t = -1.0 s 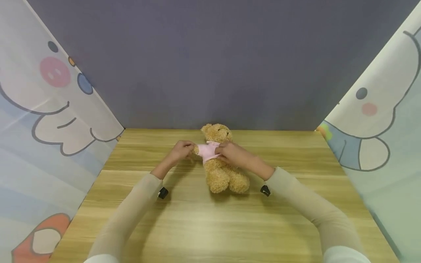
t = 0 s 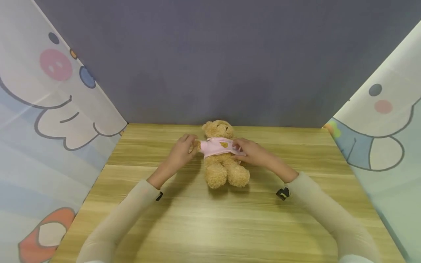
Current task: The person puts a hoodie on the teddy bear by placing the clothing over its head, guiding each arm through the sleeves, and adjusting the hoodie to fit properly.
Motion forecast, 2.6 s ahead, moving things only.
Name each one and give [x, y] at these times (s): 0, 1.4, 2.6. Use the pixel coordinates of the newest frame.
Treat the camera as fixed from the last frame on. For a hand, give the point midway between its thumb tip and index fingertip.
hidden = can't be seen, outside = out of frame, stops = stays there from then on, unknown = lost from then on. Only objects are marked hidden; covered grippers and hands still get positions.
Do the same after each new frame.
left hand: [197, 144] [209, 163] unknown

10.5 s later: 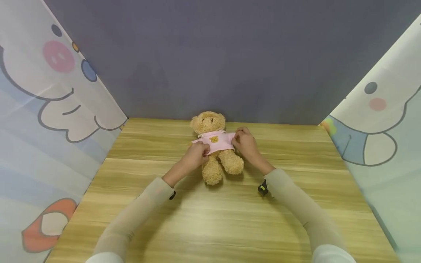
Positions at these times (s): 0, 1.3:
left hand: [203, 157] [212, 145]

